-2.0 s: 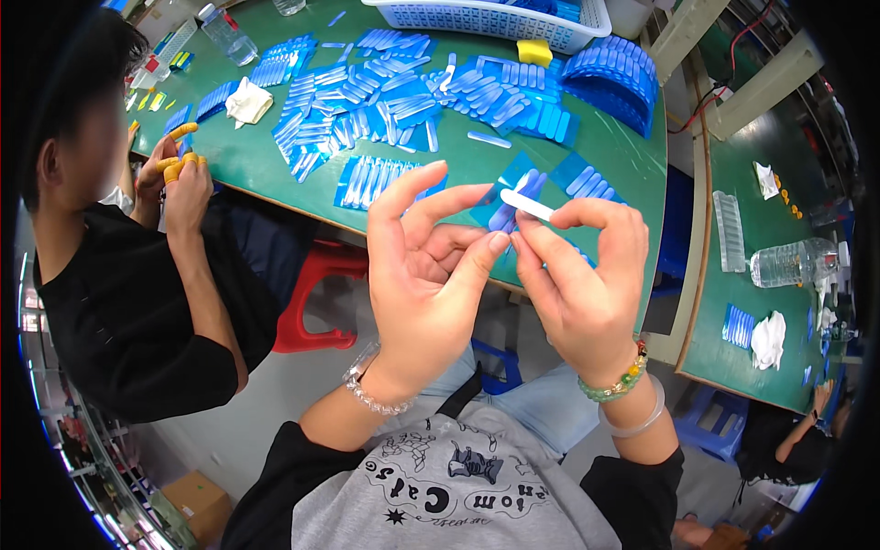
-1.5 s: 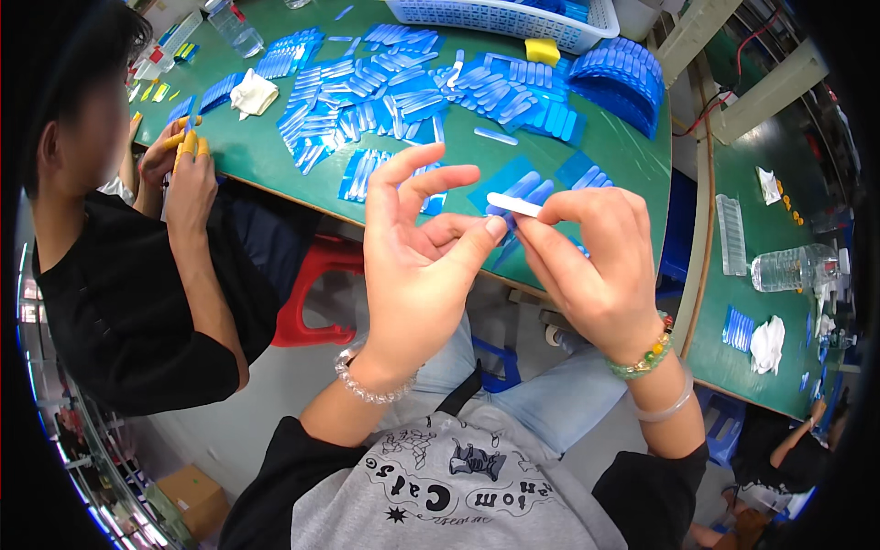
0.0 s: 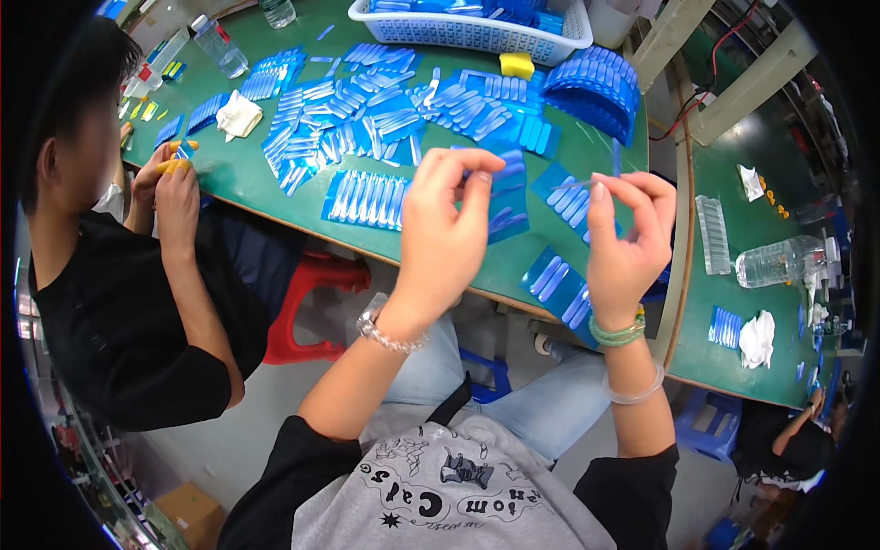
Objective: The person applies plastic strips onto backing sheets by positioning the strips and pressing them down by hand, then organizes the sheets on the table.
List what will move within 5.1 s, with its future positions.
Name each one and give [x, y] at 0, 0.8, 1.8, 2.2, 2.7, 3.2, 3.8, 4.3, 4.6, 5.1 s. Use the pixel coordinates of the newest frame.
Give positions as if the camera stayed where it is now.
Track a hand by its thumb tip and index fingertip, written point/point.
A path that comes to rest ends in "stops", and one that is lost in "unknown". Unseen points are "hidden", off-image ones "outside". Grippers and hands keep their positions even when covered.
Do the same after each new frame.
blue backing sheet with strips: [498, 195] [507, 195] [531, 184] [538, 178] [540, 184] [533, 186] [534, 180] [538, 172] [539, 171] [529, 168]
plastic strip: [616, 157] [593, 117] [581, 143] [577, 140] [579, 146] [594, 140] [562, 137] [554, 128] [554, 128] [541, 134]
plastic strip: hidden [543, 170] [545, 185] [541, 182] [540, 187] [534, 187] [536, 180] hidden hidden hidden
plastic strip: [506, 220] [516, 224] [535, 223] [532, 223] [529, 224] [526, 224] hidden hidden hidden hidden
left hand: [486, 174]/[494, 169] [518, 180]/[513, 181] [525, 207]/[517, 150] [530, 200]/[526, 150] [529, 201]/[527, 154] [524, 197]/[519, 153] [530, 188]/[495, 124] [524, 179]/[494, 109] [527, 178]/[514, 172] [525, 175]/[509, 176]
right hand: [589, 192]/[598, 182] [559, 184]/[571, 169] [582, 184]/[579, 179] [573, 184]/[574, 183] [571, 191]/[574, 188] [574, 190]/[581, 172] [543, 194]/[559, 202] [544, 186]/[552, 190] [541, 191]/[548, 189] [531, 199]/[538, 190]

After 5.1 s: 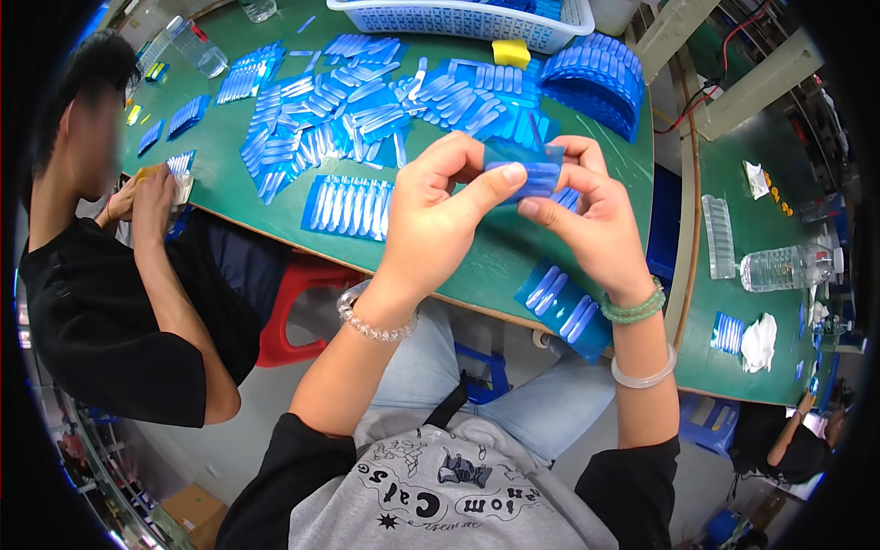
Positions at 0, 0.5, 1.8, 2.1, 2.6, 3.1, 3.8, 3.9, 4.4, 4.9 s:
blue backing sheet with strips: [523, 172] [522, 177] [532, 194] [533, 198] [535, 204] [543, 216] [495, 234] [505, 252] [520, 275] [530, 347]
plastic strip: [536, 133] [544, 116] [582, 161] [583, 165] [572, 157] [589, 192] [574, 242] [583, 262] [631, 258] [569, 282]
plastic strip: hidden [501, 222] [534, 215] [535, 218] [536, 229] [525, 245] [509, 266] [516, 281] [540, 310] [565, 341]
left hand: [519, 181]/[501, 182] [517, 232]/[510, 144] [533, 245]/[520, 147] [525, 230]/[521, 153] [527, 233]/[516, 159] [531, 238]/[511, 166] [507, 259]/[478, 174] [511, 273]/[492, 192] [526, 306]/[510, 215] [486, 342]/[454, 213]
right hand: [525, 207]/[533, 195] [539, 174]/[538, 171] [571, 217]/[573, 217] [570, 220]/[575, 221] [560, 232]/[569, 213] [551, 245]/[568, 250] [570, 297]/[587, 267] [588, 302]/[617, 273] [632, 328]/[662, 271] [580, 359]/[585, 344]

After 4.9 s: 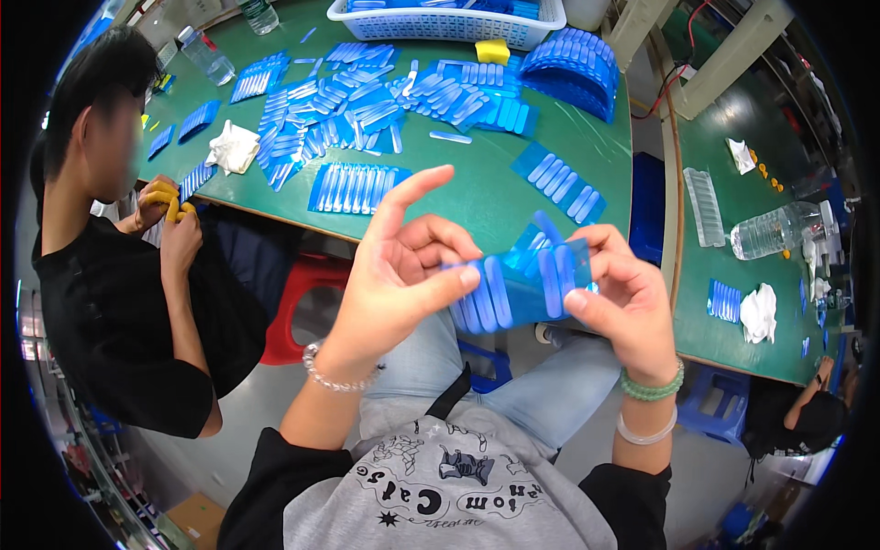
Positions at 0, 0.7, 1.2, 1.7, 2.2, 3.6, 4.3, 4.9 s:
blue backing sheet with strips: [517, 289] [521, 273] [538, 291] [539, 290] [531, 259] [401, 207] [402, 221] [403, 225]
plastic strip: [549, 230] [538, 311] [533, 308] [533, 306] [528, 279] hidden hidden hidden
left hand: [475, 282]/[443, 174] [519, 320]/[530, 245] [519, 324]/[540, 264] [527, 322]/[545, 260] [522, 287]/[500, 195] [397, 229]/[355, 176] [399, 235]/[361, 179] [407, 239]/[362, 176]
right hand: [567, 301]/[571, 288] [574, 323]/[589, 237] [565, 323]/[581, 232] [568, 321]/[582, 226] [540, 289]/[564, 208] [471, 144]/[482, 134] [480, 149]/[482, 145] [480, 159]/[477, 150]

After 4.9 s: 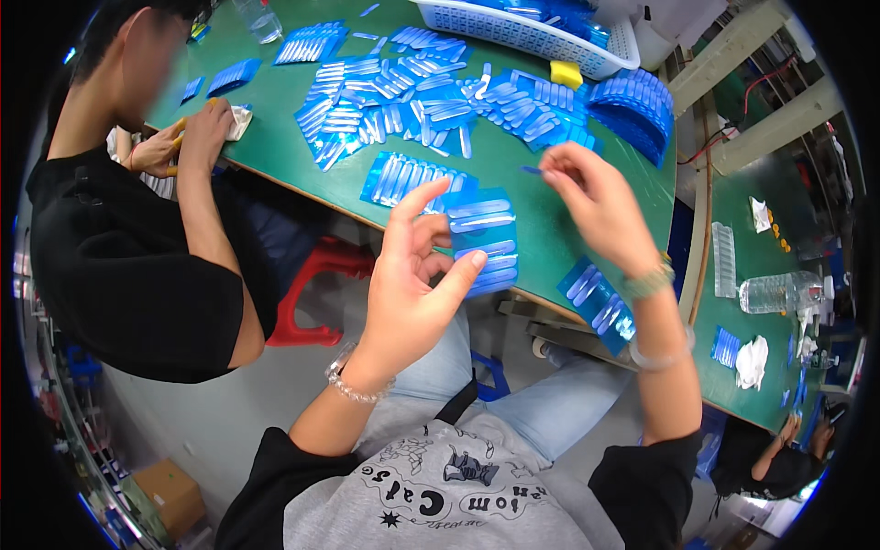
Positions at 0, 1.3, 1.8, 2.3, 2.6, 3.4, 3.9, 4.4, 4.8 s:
blue backing sheet with strips: [483, 242] [574, 289] [563, 268] [601, 285] [612, 287] [591, 314] [600, 305] [594, 296] [578, 280]
plastic strip: [536, 170] [584, 303] [575, 277] hidden hidden hidden hidden hidden hidden
left hand: [485, 257]/[444, 180] [556, 300]/[531, 223] [552, 274]/[516, 197] [584, 299]/[557, 214] [581, 301]/[578, 264] [589, 302]/[576, 298] [587, 298]/[584, 281] [580, 297]/[573, 291] [566, 295]/[559, 271]
right hand: [555, 185]/[551, 174] [593, 304]/[620, 228] [649, 284]/[680, 226] [600, 300]/[628, 243] [607, 305]/[623, 259] [598, 305]/[596, 299] [600, 303]/[601, 292] [596, 299]/[595, 287] [581, 288]/[581, 281]

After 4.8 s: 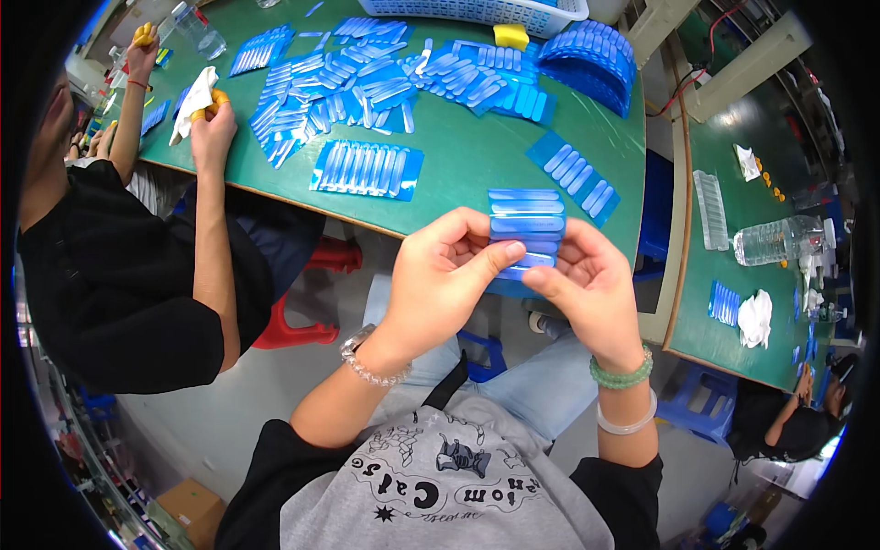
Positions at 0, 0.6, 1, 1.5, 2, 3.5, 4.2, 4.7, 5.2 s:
blue backing sheet with strips: [525, 236] [512, 239] [408, 187] [368, 169] stops
blue backing sheet with strips: [469, 82] [469, 82] [469, 82] [465, 84] [485, 113] [527, 235] [541, 245] [548, 259] [547, 260]
white plastic strip: hidden hidden hidden hidden [427, 87] [470, 209] stops
left hand: [517, 255]/[509, 231] [476, 284]/[470, 235] [355, 186]/[331, 151] [326, 154]/[314, 127] [349, 157]/[343, 130] [451, 246]/[462, 196] [445, 206]/[456, 180] [525, 298]/[549, 214] [524, 294]/[537, 230]
right hand: [532, 245]/[533, 238] [518, 230]/[531, 162] [443, 192]/[439, 166] [459, 119]/[481, 92] [504, 144]/[523, 101] [581, 258]/[568, 202] [595, 272]/[586, 217] [593, 297]/[589, 239] unknown

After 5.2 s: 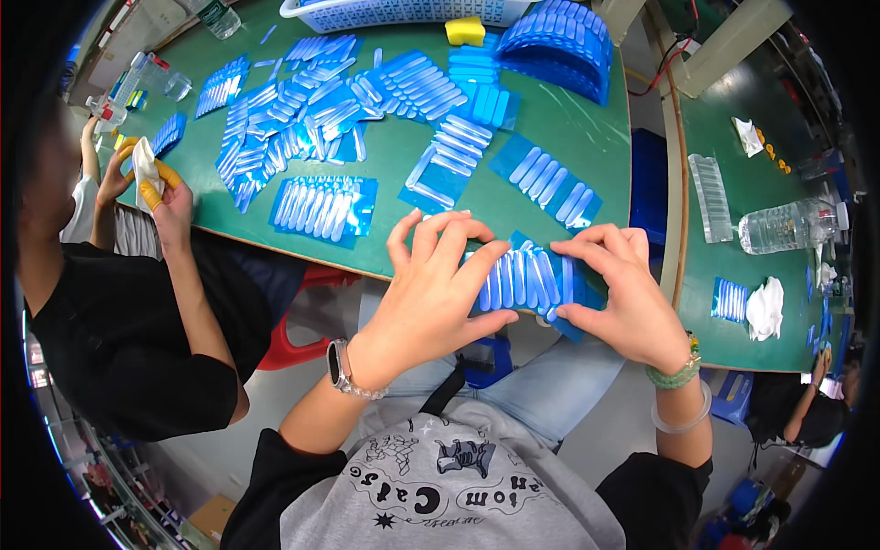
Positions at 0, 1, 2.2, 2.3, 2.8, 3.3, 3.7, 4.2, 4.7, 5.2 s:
blue backing sheet with strips: [523, 279] [516, 297] [503, 287] [503, 289] [494, 298] [504, 314] [509, 310] [509, 310] [507, 311] [498, 316]
left hand: [500, 318]/[505, 252] [475, 379]/[452, 324] [457, 271]/[480, 248] [460, 304]/[458, 259] [477, 356]/[443, 291] [477, 366]/[441, 299] [473, 363]/[469, 333] [473, 364]/[467, 346] [477, 363]/[460, 318] [486, 365]/[452, 306]

